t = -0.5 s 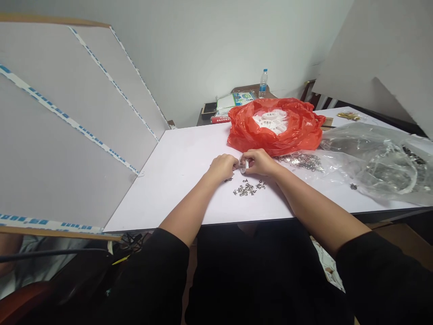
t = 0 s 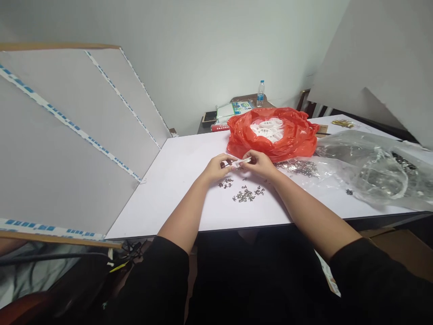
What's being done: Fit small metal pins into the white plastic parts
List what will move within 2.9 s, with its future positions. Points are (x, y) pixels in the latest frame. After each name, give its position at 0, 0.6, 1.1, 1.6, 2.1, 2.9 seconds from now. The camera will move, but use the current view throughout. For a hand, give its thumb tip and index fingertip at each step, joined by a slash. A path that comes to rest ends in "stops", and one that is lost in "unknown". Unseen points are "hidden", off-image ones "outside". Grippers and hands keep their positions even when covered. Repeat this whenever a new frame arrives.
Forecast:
round white plastic part: (237, 163) (238, 162) (240, 170) (238, 167) (240, 166) (265, 120)
left hand: (235, 169)/(237, 164) (236, 162)/(234, 166) (239, 166)/(235, 172) (235, 162)/(232, 167) (238, 168)/(229, 172) (219, 163)/(218, 166)
right hand: (239, 166)/(243, 163) (239, 158)/(242, 168) (239, 165)/(236, 161) (237, 166)/(233, 165) (237, 171)/(241, 169) (261, 130)/(266, 125)

